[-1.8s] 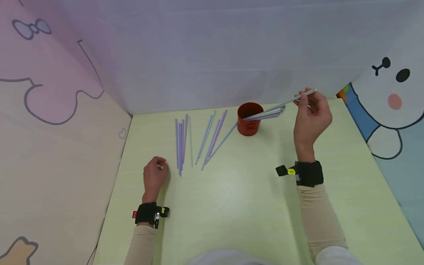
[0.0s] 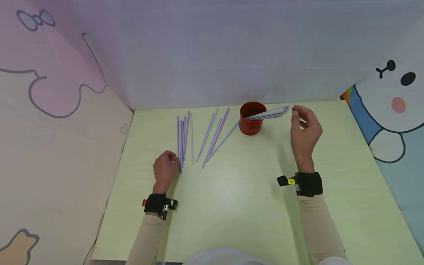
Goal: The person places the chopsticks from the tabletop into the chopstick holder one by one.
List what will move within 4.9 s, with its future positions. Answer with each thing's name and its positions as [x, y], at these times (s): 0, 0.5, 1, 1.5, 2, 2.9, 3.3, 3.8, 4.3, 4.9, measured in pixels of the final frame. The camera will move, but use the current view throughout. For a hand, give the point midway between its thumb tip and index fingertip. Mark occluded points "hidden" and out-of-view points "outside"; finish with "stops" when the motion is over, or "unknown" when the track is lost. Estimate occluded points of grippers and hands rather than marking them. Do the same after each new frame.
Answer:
purple chopstick: [178, 141] [178, 141] [178, 141] [175, 142] [174, 145] [196, 138] [209, 143] [223, 148] [232, 153] [250, 141]
left hand: [174, 158] [175, 157] [174, 158] [171, 161] [172, 166] [187, 166] [196, 168] [205, 171] [210, 173] [190, 166]
right hand: [294, 110] [295, 120] [298, 124] [295, 127] [287, 134] [254, 142] [247, 142] [240, 141] [240, 142] [264, 130]

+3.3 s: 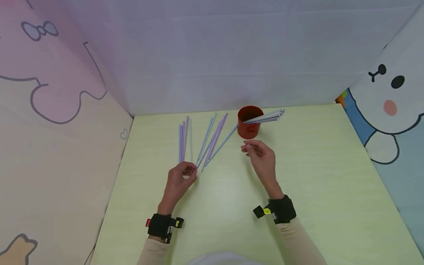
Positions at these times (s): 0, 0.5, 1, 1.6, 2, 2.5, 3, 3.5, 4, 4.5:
purple chopstick: [208, 146] [222, 151] [230, 156] [248, 144] [265, 132] [289, 113] [290, 107] [279, 111] [271, 114] [264, 117]
left hand: [195, 171] [204, 174] [209, 176] [190, 170] [178, 166] [175, 166] [176, 166] [177, 165] [176, 164] [178, 171]
right hand: [245, 145] [238, 143] [238, 144] [260, 132] [279, 122] [304, 103] [305, 97] [294, 102] [283, 107] [283, 108]

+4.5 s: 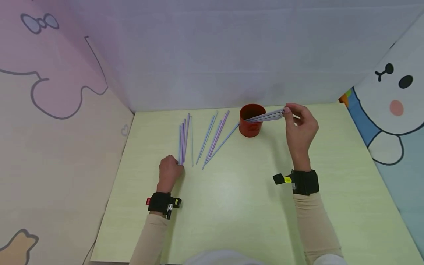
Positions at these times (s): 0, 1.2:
light blue chopstick: [180, 149] [197, 147]
left hand: [178, 168] [187, 170]
right hand: [286, 107] [271, 136]

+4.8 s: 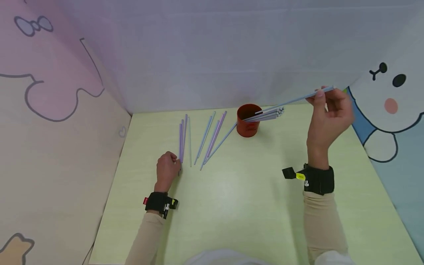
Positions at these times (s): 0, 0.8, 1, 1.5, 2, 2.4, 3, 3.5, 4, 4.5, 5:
light blue chopstick: [294, 100] [283, 104] [278, 108] [264, 114] hidden hidden hidden hidden hidden hidden hidden
purple chopstick: [180, 149] [176, 150] [175, 151] [174, 154] [182, 153] [197, 150] [217, 154] [224, 158] [227, 156] [245, 144] [271, 125]
left hand: [176, 160] [173, 168] [174, 168] [173, 167] [180, 170] [192, 169] [207, 169] [211, 170] [210, 170] [197, 173] [177, 167]
right hand: [319, 91] [304, 95] [297, 99] [287, 105] [289, 118] [273, 130] [244, 141] [235, 145] [240, 143] [261, 132] [290, 114]

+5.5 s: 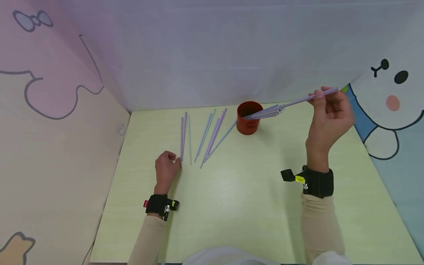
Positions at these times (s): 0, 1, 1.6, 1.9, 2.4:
purple chopstick: [298, 102] [296, 97] [276, 105] [270, 107] [263, 109]
purple chopstick: [182, 142] [177, 142] [174, 145] [176, 141] [193, 138]
left hand: [177, 158] [173, 159] [173, 165] [176, 163] [188, 163]
right hand: [318, 91] [317, 85] [291, 96] [286, 98] [288, 106]

